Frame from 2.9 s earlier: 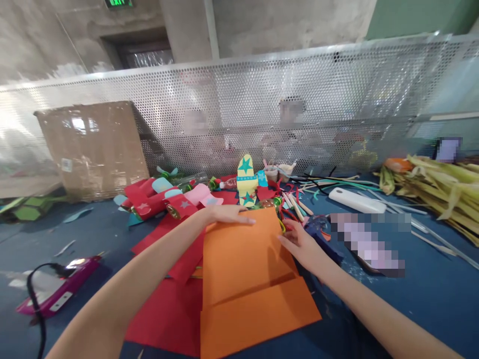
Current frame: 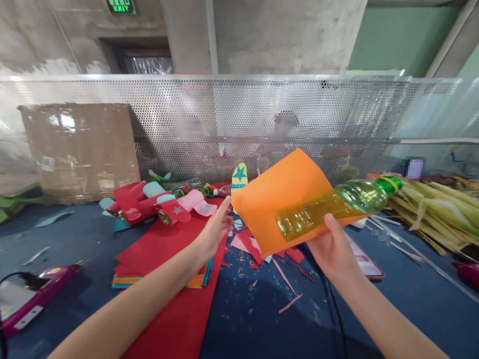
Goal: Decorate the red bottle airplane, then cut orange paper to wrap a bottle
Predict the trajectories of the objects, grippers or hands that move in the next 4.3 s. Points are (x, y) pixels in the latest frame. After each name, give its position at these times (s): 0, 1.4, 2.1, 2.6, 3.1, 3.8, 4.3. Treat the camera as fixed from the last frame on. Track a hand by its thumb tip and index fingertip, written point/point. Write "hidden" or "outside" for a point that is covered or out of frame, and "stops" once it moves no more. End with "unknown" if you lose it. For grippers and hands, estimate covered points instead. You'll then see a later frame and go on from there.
orange paper sheet: (284, 197) (303, 236) (257, 233) (230, 236) (229, 245) (228, 260) (222, 258)
green plastic bottle: (333, 207) (348, 182) (290, 233) (256, 244) (258, 217) (248, 209) (241, 204)
left hand: (230, 198)/(237, 211) (273, 277)/(291, 256) (227, 217)/(239, 215) (205, 215)/(216, 212) unknown
right hand: (325, 211)/(315, 194) (306, 223)/(304, 216) (290, 225)/(284, 218) (257, 222)/(257, 219) (259, 199)/(257, 198) (266, 281)/(248, 272) (257, 353)/(230, 318)

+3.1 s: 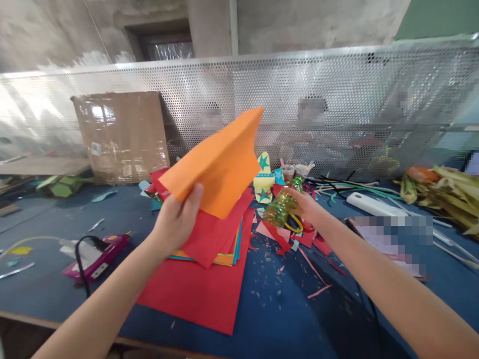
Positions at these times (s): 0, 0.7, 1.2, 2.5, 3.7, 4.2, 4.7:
orange paper sheet: (258, 229) (258, 242) (250, 240) (257, 251) (271, 231) (254, 240) (249, 206)
green plastic bottle: (283, 204) (272, 197) (264, 192) stops
right hand: (285, 187)/(282, 186) (297, 265)/(279, 254) (287, 326)/(262, 292) (303, 274)/(304, 263) (303, 230)/(283, 227) (292, 234)/(278, 227) (292, 200)/(299, 199)

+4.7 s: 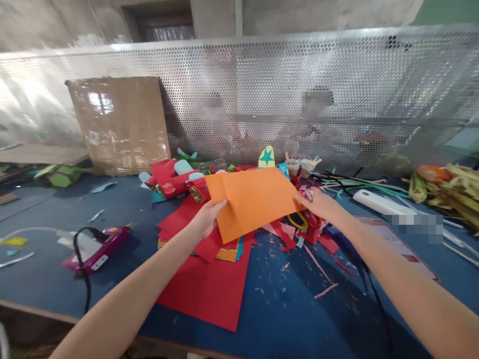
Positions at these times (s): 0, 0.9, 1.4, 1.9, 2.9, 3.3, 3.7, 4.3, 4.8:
orange paper sheet: (253, 200) (258, 215) (259, 204) (263, 216) (271, 222) (271, 220) (274, 226) (274, 241) (277, 242)
left hand: (230, 200)/(231, 195) (256, 223)/(256, 214) (245, 214)/(246, 204) (261, 243)/(264, 243) (257, 234)/(255, 240) (251, 227)/(249, 234) (258, 236)/(258, 241) (265, 253)/(272, 259) (252, 241)/(257, 250)
right hand: (296, 196)/(304, 195) (263, 226)/(268, 226) (284, 223)/(288, 230) (272, 242)/(270, 245) (314, 241)/(314, 250) (344, 235)/(347, 243) (330, 240)/(328, 241) (291, 265)/(286, 272) (295, 257)/(292, 265)

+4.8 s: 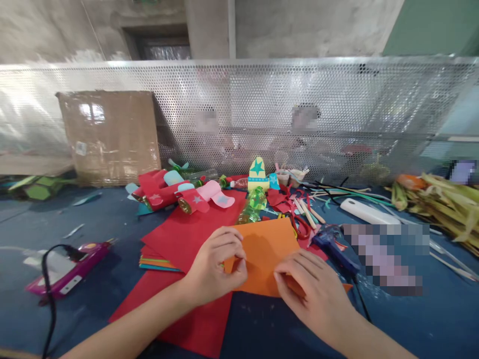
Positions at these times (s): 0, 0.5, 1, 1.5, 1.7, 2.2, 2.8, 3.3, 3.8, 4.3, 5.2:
orange paper sheet: (263, 255) (263, 251) (265, 254) (266, 260) (267, 258) (266, 255) (262, 249) (262, 246) (267, 247) (269, 242) (255, 273)
left hand: (238, 255)/(243, 265) (222, 235)/(228, 245) (258, 277)/(266, 278) (268, 299)/(273, 304) (265, 295)/(273, 302) (255, 275)/(263, 278) (232, 229)/(232, 234) (231, 224)/(229, 225) (238, 246)/(233, 218) (236, 240)/(234, 215) (234, 223)/(231, 215)
right hand: (282, 272)/(279, 280) (293, 270)/(292, 279) (281, 284)/(277, 287) (281, 294)/(277, 302) (282, 292)/(277, 298) (290, 279)/(286, 285) (312, 238)/(310, 245) (316, 230)/(316, 234) (317, 219)/(315, 224) (314, 220)/(312, 225) (287, 243)/(285, 245)

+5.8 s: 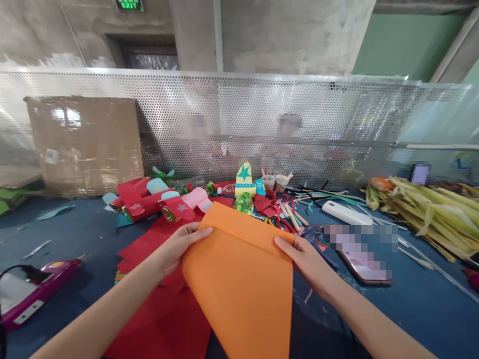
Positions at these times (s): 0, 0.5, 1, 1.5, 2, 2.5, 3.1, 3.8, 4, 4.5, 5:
orange paper sheet: (243, 277) (229, 258) (218, 243) (208, 230) (208, 227) (208, 224) (224, 240) (240, 232) (238, 232) (234, 228) (234, 232)
yellow-handled scissors: (269, 220) (269, 220) (269, 220) (269, 220) (274, 221) (277, 221) (258, 258) (265, 249) stops
right hand: (274, 238)/(263, 241) (278, 231)/(274, 238) (270, 241)/(269, 250) (275, 241)/(273, 245) unknown

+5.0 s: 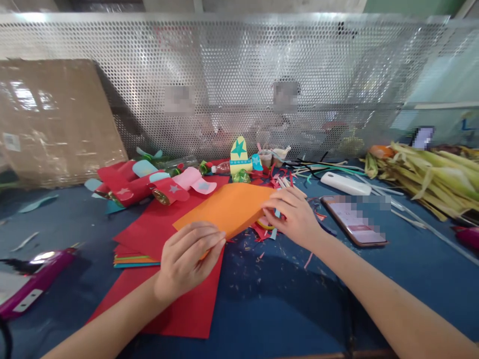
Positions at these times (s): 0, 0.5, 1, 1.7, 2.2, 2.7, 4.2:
orange paper sheet: (228, 210) (228, 212) (222, 217) (223, 215) (217, 218) (219, 225) (235, 211)
left hand: (220, 238)/(224, 242) (216, 238)/(221, 244) (225, 250)/(231, 253) (219, 250)/(224, 252) (222, 253)/(226, 255) (225, 255)/(229, 258) (233, 255)/(233, 254)
right hand: (268, 207)/(263, 210) (276, 200)/(271, 201) (262, 217)/(260, 221) (281, 196)/(278, 198) (272, 210)/(263, 207) (270, 209)/(267, 212) (286, 193)/(280, 192)

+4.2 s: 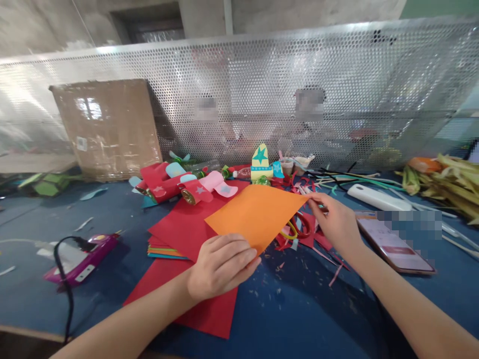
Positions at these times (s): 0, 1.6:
left hand: (257, 257)/(257, 256) (225, 204)/(223, 201)
right hand: (311, 201)/(304, 200) (296, 204)/(285, 208)

